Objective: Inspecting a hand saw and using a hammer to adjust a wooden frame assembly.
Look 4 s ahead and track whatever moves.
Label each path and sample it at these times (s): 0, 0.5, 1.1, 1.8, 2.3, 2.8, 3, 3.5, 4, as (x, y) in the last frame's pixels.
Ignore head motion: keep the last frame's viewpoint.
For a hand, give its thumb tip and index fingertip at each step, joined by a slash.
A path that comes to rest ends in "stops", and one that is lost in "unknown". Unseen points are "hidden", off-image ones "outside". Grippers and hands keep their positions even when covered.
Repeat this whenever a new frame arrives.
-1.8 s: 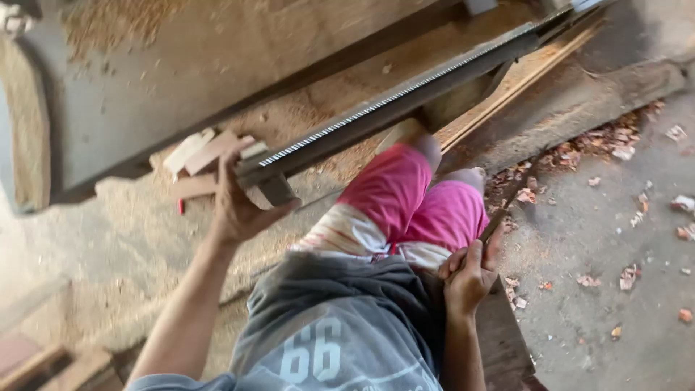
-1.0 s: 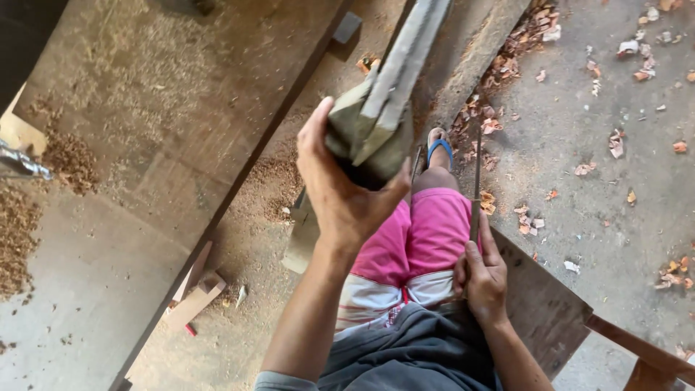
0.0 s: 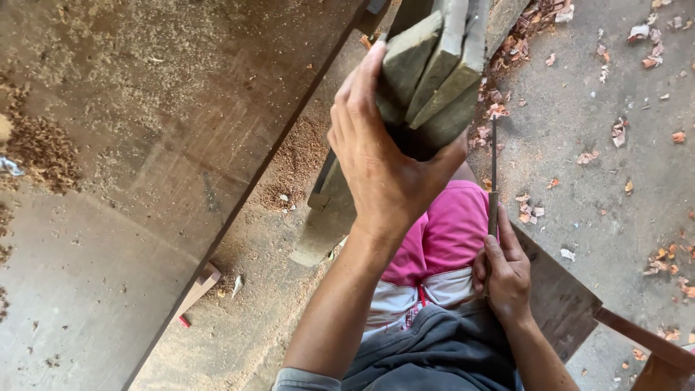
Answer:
wooden saw vise with clamped hand saw: (432, 78) (435, 74) (443, 65) (447, 66) (461, 63) (479, 64) (484, 62) (480, 64) (471, 63)
metal file with wooden handle: (493, 198) (498, 192) (503, 192) (493, 194) (509, 173) (546, 114) (556, 116) (551, 107) (553, 100)
left hand: (457, 126)/(372, 60) (464, 131)/(373, 61) (472, 137)/(380, 60) (471, 127)/(389, 67) (474, 139)/(407, 78) (476, 144)/(423, 91) (482, 145)/(430, 88) (481, 148)/(421, 90) (473, 149)/(409, 88)
right hand: (490, 238)/(501, 205) (494, 232)/(507, 200) (499, 230)/(513, 197) (487, 234)/(501, 201) (498, 229)/(518, 189) (531, 193)/(565, 140) (538, 196)/(577, 142) (541, 190)/(564, 134) (558, 183)/(570, 126)

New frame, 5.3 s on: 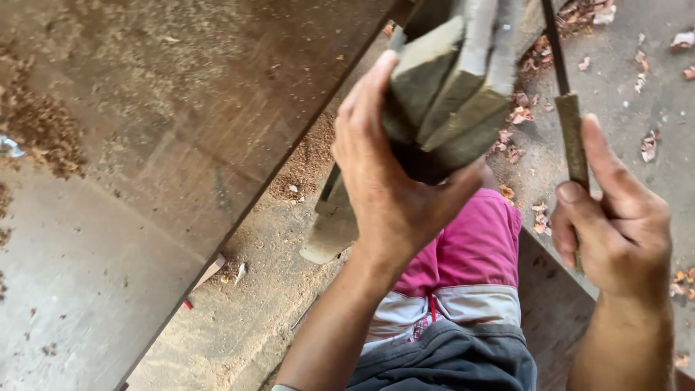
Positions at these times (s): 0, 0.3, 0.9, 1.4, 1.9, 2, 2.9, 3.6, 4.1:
wooden saw vise with clamped hand saw: (456, 81) (446, 78) (419, 72) (397, 87) (385, 113) (384, 126) (408, 92) (304, 133) (281, 167)
metal file with wooden handle: (567, 103) (563, 101) (538, 98) (514, 124) (474, 169) (461, 179) (461, 189) (371, 253) (358, 267)
left hand: (475, 151)/(376, 76) (466, 151)/(373, 73) (449, 156)/(336, 87) (396, 198)/(282, 134) (340, 248)/(228, 210) (342, 256)/(230, 217) (339, 245)/(218, 208) (270, 301)/(152, 292) (249, 315)/(131, 341)
right hand: (565, 191)/(590, 125) (563, 188)/(582, 120) (546, 191)/(562, 127) (532, 223)/(544, 157) (501, 260)/(504, 196) (492, 263)/(490, 201) (484, 276)/(487, 213) (421, 318)/(402, 264) (416, 329)/(388, 277)

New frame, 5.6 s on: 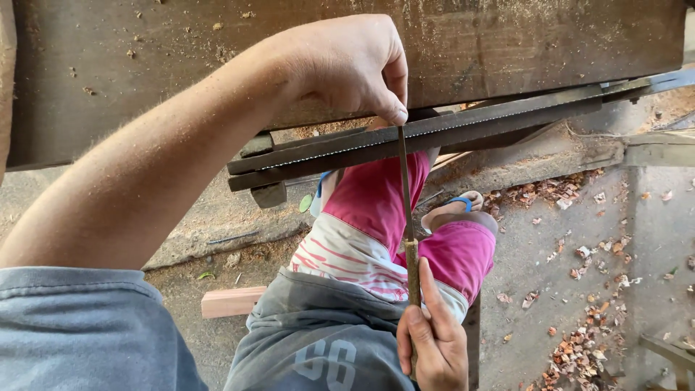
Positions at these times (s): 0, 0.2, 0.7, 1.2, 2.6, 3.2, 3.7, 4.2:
metal file with wooden handle: (410, 237) (409, 240) (406, 242) (402, 241) (404, 222) (405, 229) (398, 252) (403, 210)
left hand: (390, 122)/(393, 116) (389, 123)/(392, 115) (396, 121)/(393, 108) (388, 125)/(388, 113) (393, 102)/(387, 89) (400, 107)/(398, 93) (383, 140)/(384, 132) (397, 74)/(392, 65)
right hand: (415, 311)/(424, 264) (414, 315)/(423, 264) (409, 312)/(419, 262) (404, 310)/(414, 262) (404, 292)/(417, 241) (407, 300)/(416, 251) (400, 321)/(409, 272) (399, 288)/(415, 234)

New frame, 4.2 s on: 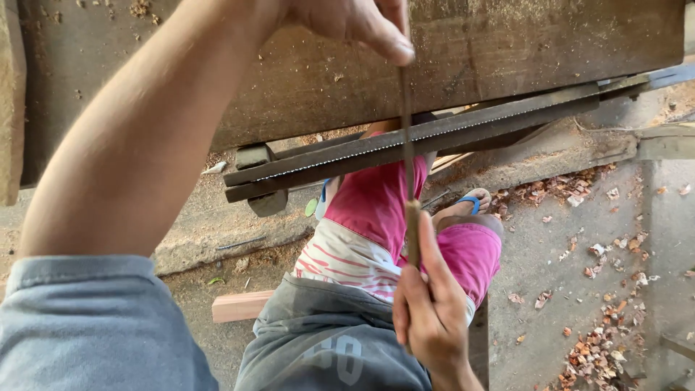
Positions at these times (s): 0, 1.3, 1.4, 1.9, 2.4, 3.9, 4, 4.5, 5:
wooden saw vise with clamped hand saw: (428, 138) (479, 124) (480, 125) (437, 153) stops
metal file with wooden handle: (412, 195) (429, 249) (430, 247) (418, 244) (410, 243) (411, 205) (429, 211) (501, 263) (442, 260)
left hand: (401, 59)/(396, 50) (367, 161)/(370, 117) (366, 158)/(370, 116) (386, 125)/(394, 77) (398, 126)/(397, 119) unknown
right hand: (410, 273)/(424, 219) (424, 316)/(439, 270) (425, 313)/(441, 267) (420, 311)/(430, 265) (414, 311)/(423, 262) (413, 278)/(425, 226) (429, 290)/(443, 236) (483, 325)/(505, 278) (435, 326)/(451, 277)

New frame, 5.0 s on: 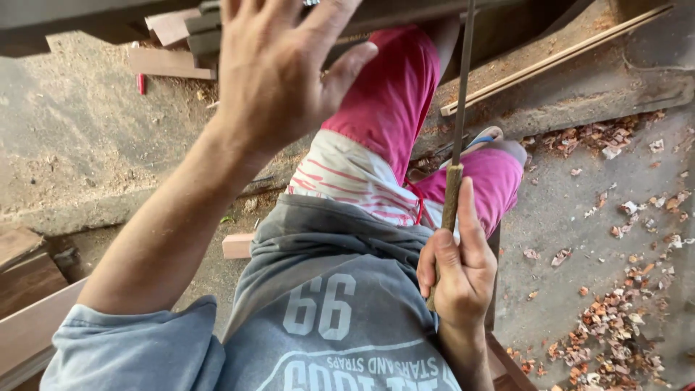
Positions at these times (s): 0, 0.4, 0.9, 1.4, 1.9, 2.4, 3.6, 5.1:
wooden saw vise with clamped hand saw: (413, 11) (413, 11) (430, 38) (587, 93) (621, 83) (629, 82) (488, 145) outside
metal file with wooden handle: (455, 163) (447, 177) (496, 191) (472, 223) (467, 206) (462, 211) (449, 184) (470, 279)
left hand: (365, 53)/outside (345, 68)/outside (269, 118)/(243, 67) (446, 151)/(470, 53) (585, 122)/outside (584, 128)/outside (542, 77)/(513, 139) outside
right hand: (445, 231)/(465, 183) (438, 241)/(457, 195) (471, 244)/(500, 206) (441, 245)/(471, 230) (440, 224)/(466, 212) (437, 230)/(462, 218) (431, 196)/(416, 194) (450, 265)/(460, 259)

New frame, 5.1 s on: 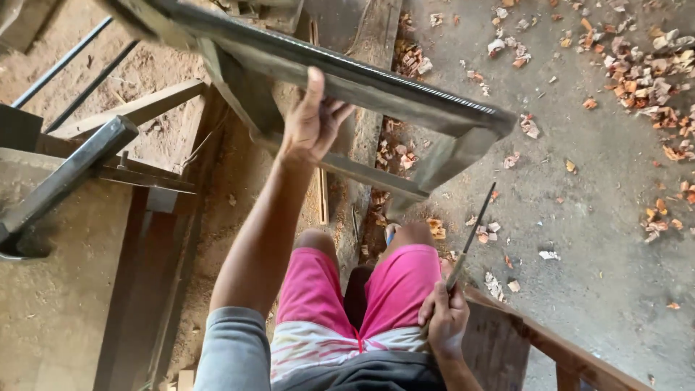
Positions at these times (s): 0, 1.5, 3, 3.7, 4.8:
wooden saw vise with clamped hand saw: (331, 92) (346, 129) (326, 118) (317, 117) (323, 125)
metal file with wooden handle: (464, 254) (479, 286) (463, 294) (448, 283) hidden
left hand: (310, 81)/(326, 79) (356, 124)/(351, 116) (324, 110)/(325, 116) (303, 119)/(306, 129) (319, 127)/(324, 129)
right hand: (441, 283)/(442, 262) (455, 317)/(457, 297) (443, 331)/(442, 305) (431, 321)/(431, 296) unknown

